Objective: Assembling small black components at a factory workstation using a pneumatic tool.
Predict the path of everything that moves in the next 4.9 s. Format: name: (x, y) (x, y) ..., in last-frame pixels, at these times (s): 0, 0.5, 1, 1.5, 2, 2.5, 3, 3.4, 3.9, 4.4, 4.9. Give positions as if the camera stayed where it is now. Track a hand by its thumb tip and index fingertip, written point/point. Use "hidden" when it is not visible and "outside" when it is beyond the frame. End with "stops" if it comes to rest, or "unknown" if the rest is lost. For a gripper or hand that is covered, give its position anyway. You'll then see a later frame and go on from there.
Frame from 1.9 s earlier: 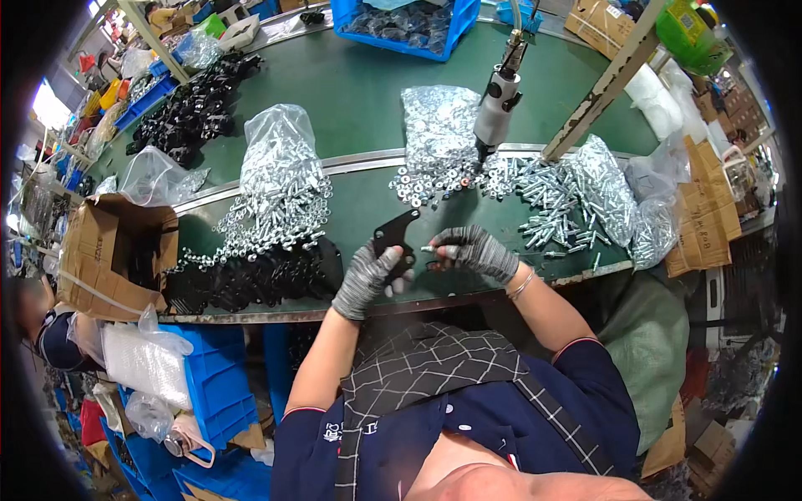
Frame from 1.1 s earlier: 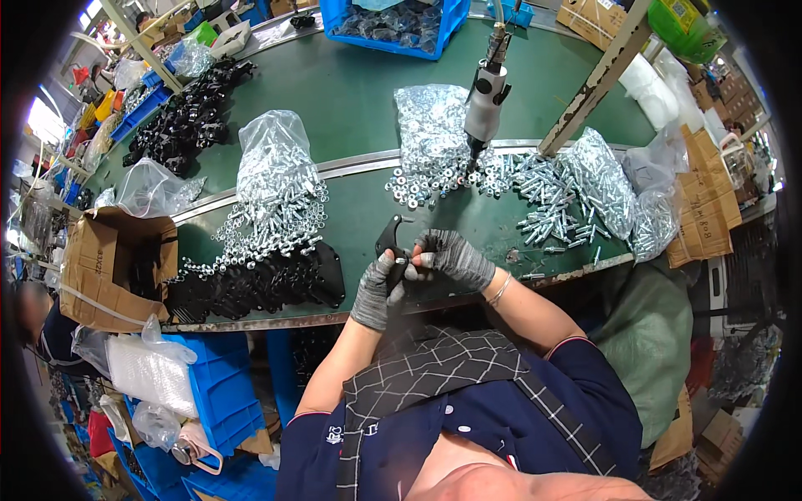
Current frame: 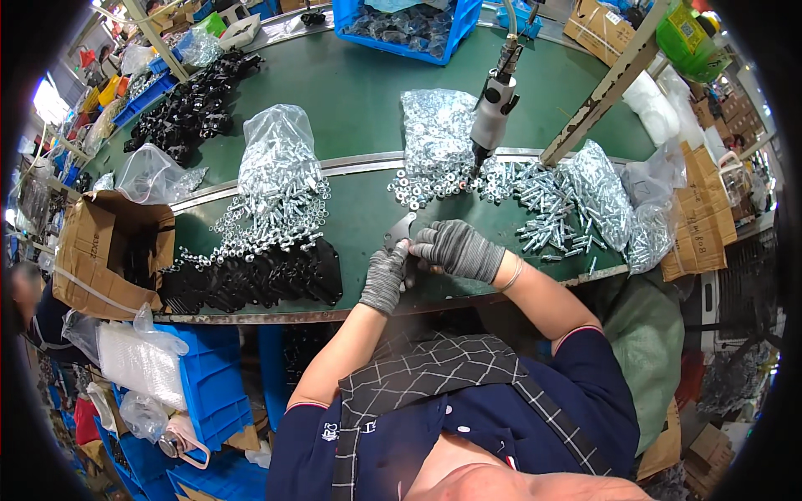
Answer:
silver pneumatic screwdriver: (493, 113) (493, 113) (493, 113) (493, 113) (494, 110) (447, 206) (430, 223) (483, 164) (491, 126) (521, 84) (521, 84)
black metal bracket plate: (401, 238) (396, 225) (396, 228) (396, 232) (396, 239) (388, 242) (387, 244) (334, 327) hidden hidden hidden
black metal bracket plate: hidden hidden hidden hidden hidden hidden hidden hidden (342, 252) (371, 255) (362, 268)
left hand: (405, 239)/(409, 253) (401, 227)/(404, 242) (399, 231)/(402, 244) (399, 235)/(405, 247) (400, 241)/(409, 253) (394, 244)/(405, 256) (389, 249)/(398, 257) (325, 331)/(320, 318) (348, 279)/(328, 252) (375, 279)/(356, 256) (363, 274)/(346, 259)
right hand: (426, 258)/(416, 245) (420, 250)/(416, 237) (416, 254)/(411, 239) (409, 258)/(417, 245) (477, 121)/(487, 93) (410, 224)/(426, 170) (393, 243)/(406, 198) (465, 177)/(477, 141) (495, 171)/(500, 141) (527, 194)/(525, 192) (490, 233)/(491, 224)

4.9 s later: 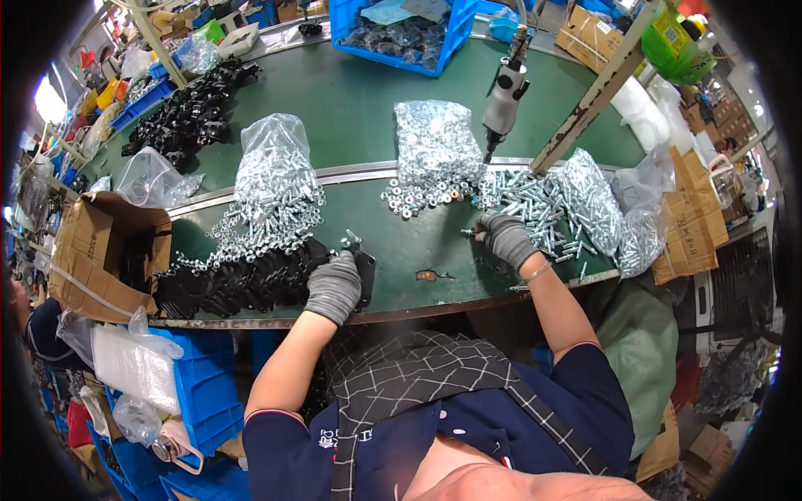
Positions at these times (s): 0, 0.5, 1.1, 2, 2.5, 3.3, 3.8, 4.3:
black metal bracket plate: (357, 268) (389, 243) (394, 243) (395, 242) (399, 237) (394, 238) (393, 236) (393, 231)
silver bolt: (467, 232) (408, 256) (410, 259) (410, 254) (413, 245) hidden hidden hidden
left hand: (358, 274)/(342, 260) (383, 249)/(397, 263) (387, 253)/(407, 254) (396, 247)/(412, 252) (400, 238)/(413, 248) (399, 242)/(412, 247) (398, 239)/(409, 247) (394, 237)/(405, 239)
right hand: (478, 234)/(479, 226) (421, 262)/(419, 253) (421, 263)/(422, 255) (420, 239)/(415, 241) (412, 210)/(410, 205) (418, 247)/(409, 239) (412, 255)/(407, 245) (410, 248)/(410, 241)

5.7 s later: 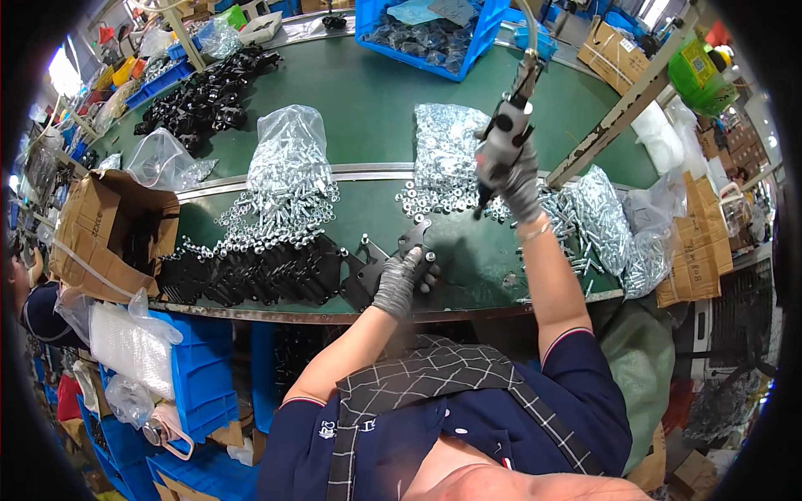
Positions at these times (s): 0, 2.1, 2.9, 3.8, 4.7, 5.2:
silver pneumatic screwdriver: (504, 144) (498, 129) stops
black metal bracket plate: (363, 276) (385, 242) (400, 246) (390, 242) (402, 235) (401, 235)
silver bolt: hidden (486, 211) (416, 260) (404, 253) hidden hidden
left hand: (418, 247)/(428, 255) (394, 251)/(391, 259) (390, 253)/(413, 256) (392, 248)/(409, 253) (405, 238)/(417, 253) (402, 239)/(416, 257)
right hand: (499, 156)/(491, 126) (492, 221)/(487, 217) (424, 265)/(422, 257) (427, 238)/(429, 230) (424, 254)/(423, 245) (417, 261)/(416, 251)

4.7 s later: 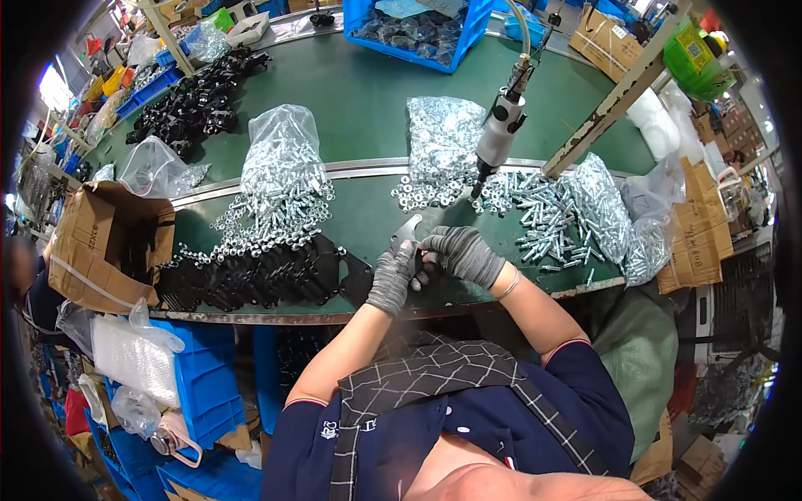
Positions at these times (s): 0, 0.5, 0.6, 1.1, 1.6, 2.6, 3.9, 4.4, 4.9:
silver pneumatic screwdriver: (500, 129) (500, 129) (500, 129) (500, 129) (500, 129) (463, 204) (529, 308) (551, 193) (687, 106)
black metal bracket plate: (406, 237) (404, 237) (403, 236) (405, 235) (404, 238) (409, 241) (391, 291) hidden hidden
black metal bracket plate: (356, 277) (356, 277) (356, 277) (356, 277) (356, 277) (356, 277) (356, 277) (360, 274) (346, 263)
left hand: (409, 240)/(422, 255) (406, 241)/(420, 259) (406, 242)/(419, 257) (409, 241)/(422, 257) (407, 243)/(420, 258) (411, 244)/(423, 258) (386, 305)/(389, 307) (384, 304)/(354, 280) (365, 289)/(353, 281)
right hand: (429, 256)/(428, 247) (422, 263)/(421, 253) (422, 260)/(421, 250) (426, 262)/(424, 251) (421, 259)/(420, 247) (448, 208)/(457, 165) (471, 221)/(487, 177) (515, 185)/(521, 160) (545, 213)/(542, 206)

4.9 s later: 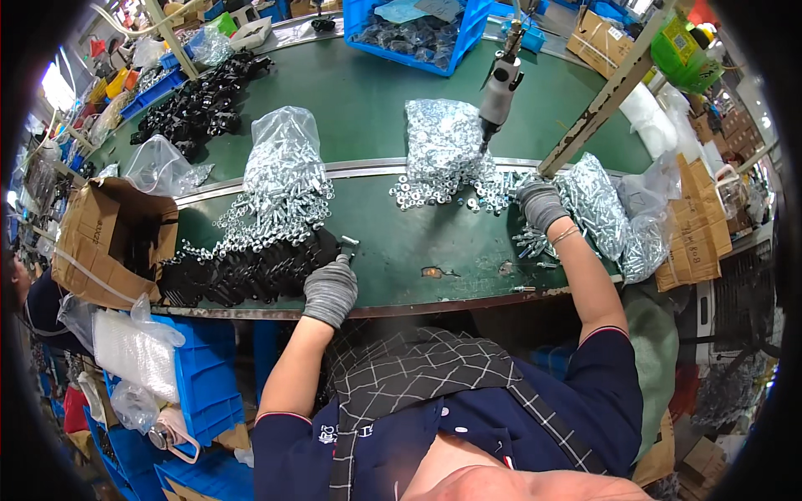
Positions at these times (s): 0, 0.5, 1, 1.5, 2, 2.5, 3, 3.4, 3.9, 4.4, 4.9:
black metal bracket plate: (335, 254) (383, 239) (388, 235) (396, 235) (407, 230) (396, 228) (383, 249) (366, 270) (350, 285) (344, 288) (392, 246)
silver bolt: hidden (406, 257) (407, 249) (414, 250) (422, 241) hidden hidden hidden hidden hidden hidden
left hand: (352, 276)/(341, 269) (381, 247)/(394, 254) (378, 244)/(396, 242) (391, 246)/(411, 242) (415, 236)/(423, 242) (404, 235)/(411, 244) (382, 258)/(392, 267) (372, 289)/(382, 293) (352, 303)/(368, 311) (348, 301)/(360, 305) (396, 255)/(404, 263)
right hand: (527, 202)/(525, 196) (420, 260)/(413, 255) (420, 254)/(419, 245) (427, 252)/(430, 248) (467, 199)/(470, 193) (437, 212)/(443, 209) (399, 280)/(395, 274) (378, 315)/(370, 306) (362, 342)/(364, 321) (343, 337)/(341, 321) (410, 274)/(420, 261)

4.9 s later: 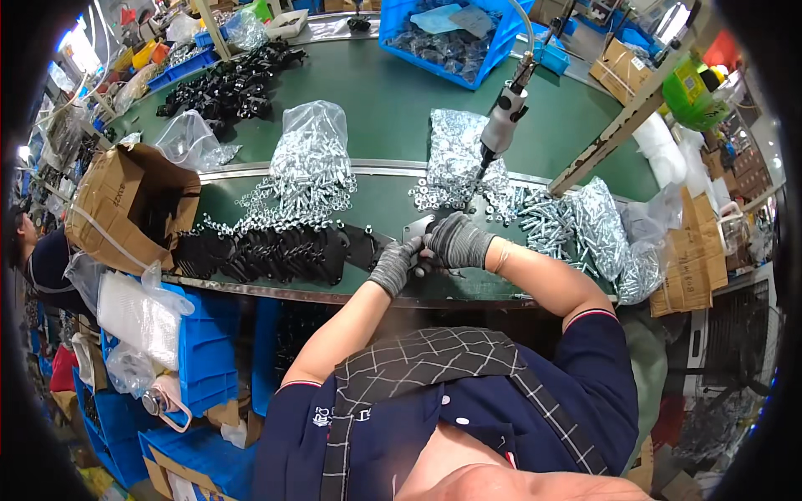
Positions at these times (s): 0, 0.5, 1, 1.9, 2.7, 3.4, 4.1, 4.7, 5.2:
silver pneumatic screwdriver: (503, 121) (503, 113) (467, 182) (523, 154) (505, 144) stops
black metal bracket plate: (363, 248) (363, 248) (363, 248) (363, 248) (385, 243) (403, 236) (414, 240) (420, 235) (419, 232)
left hand: (420, 238)/(426, 245) (428, 229)/(433, 240) (427, 226)/(433, 237) (392, 264)/(375, 248) (422, 231)/(414, 229) (435, 222)/(450, 226) (437, 226)/(454, 231) (443, 218)/(449, 232) (440, 217)/(444, 231)
right hand: (431, 253)/(439, 244) (485, 134)/(491, 107) (441, 202)/(456, 168) (504, 168)/(520, 143) (514, 221)/(518, 217) (476, 237)/(475, 228) (471, 237)/(472, 232) (476, 211)/(480, 207) (454, 233)/(451, 228)

